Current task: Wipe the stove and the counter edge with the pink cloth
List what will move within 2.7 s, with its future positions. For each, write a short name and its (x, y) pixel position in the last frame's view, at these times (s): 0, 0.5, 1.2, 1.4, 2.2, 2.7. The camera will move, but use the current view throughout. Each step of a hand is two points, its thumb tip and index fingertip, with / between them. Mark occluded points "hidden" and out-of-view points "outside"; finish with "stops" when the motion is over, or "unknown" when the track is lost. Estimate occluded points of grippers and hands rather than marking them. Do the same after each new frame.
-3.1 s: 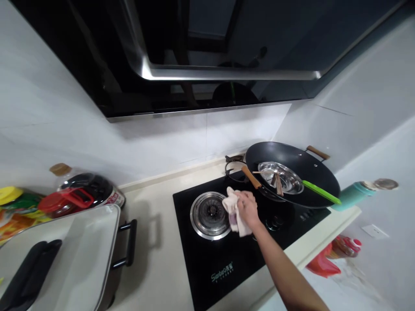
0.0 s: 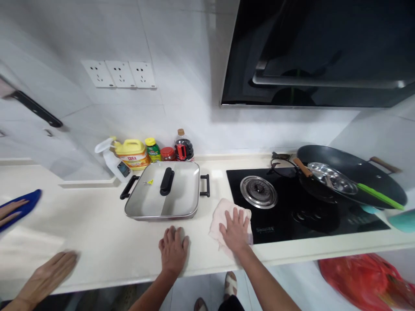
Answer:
pink cloth: (228, 224) (211, 239) (221, 206) (220, 187) (223, 208) (215, 249)
left hand: (183, 238)/(180, 230) (202, 247)/(204, 235) (232, 210)/(225, 197) (228, 187)/(223, 180) (231, 209)/(227, 200) (217, 257)/(219, 238)
right hand: (223, 223)/(228, 211) (210, 226)/(208, 218) (270, 222)/(277, 217) stops

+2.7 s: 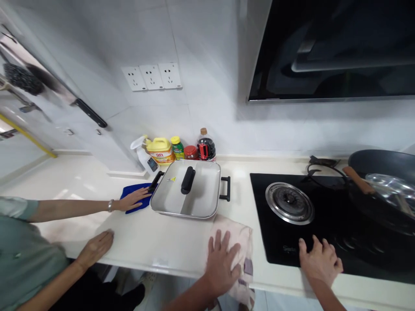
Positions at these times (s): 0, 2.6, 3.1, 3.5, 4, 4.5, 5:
pink cloth: (232, 255) (258, 269) (368, 283) (385, 270) (403, 256) (316, 249) (331, 201)
left hand: (234, 264)/(236, 244) (270, 285)/(265, 277) unknown
right hand: (303, 241)/(313, 236) (268, 287)/(260, 273) (393, 307)/(371, 279) unknown

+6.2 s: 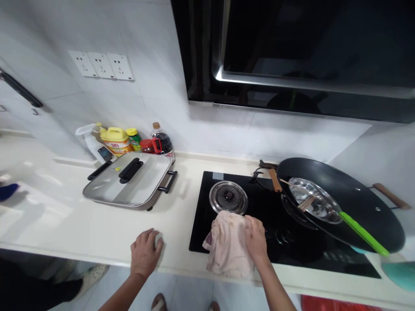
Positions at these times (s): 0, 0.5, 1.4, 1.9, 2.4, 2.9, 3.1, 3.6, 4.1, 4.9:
pink cloth: (229, 245) (245, 228) (221, 179) (211, 212) (218, 255) (230, 246) (231, 239) (256, 209) (260, 205) (247, 254)
right hand: (243, 227)/(240, 217) (243, 224)/(243, 214) (207, 183)/(208, 179) (193, 228)/(192, 221) (205, 262)/(208, 260) (233, 229)/(230, 218) (220, 242)/(220, 227) (252, 202)/(252, 194) (256, 196)/(263, 193) (246, 247)/(241, 236)

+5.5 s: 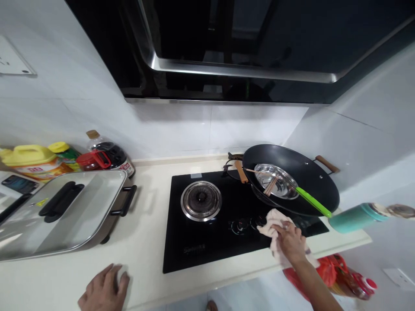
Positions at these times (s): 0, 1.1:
pink cloth: (282, 236) (224, 227)
left hand: (122, 272)/(121, 268) (121, 282)/(124, 273)
right hand: (282, 234)/(273, 227) (212, 238)/(214, 241)

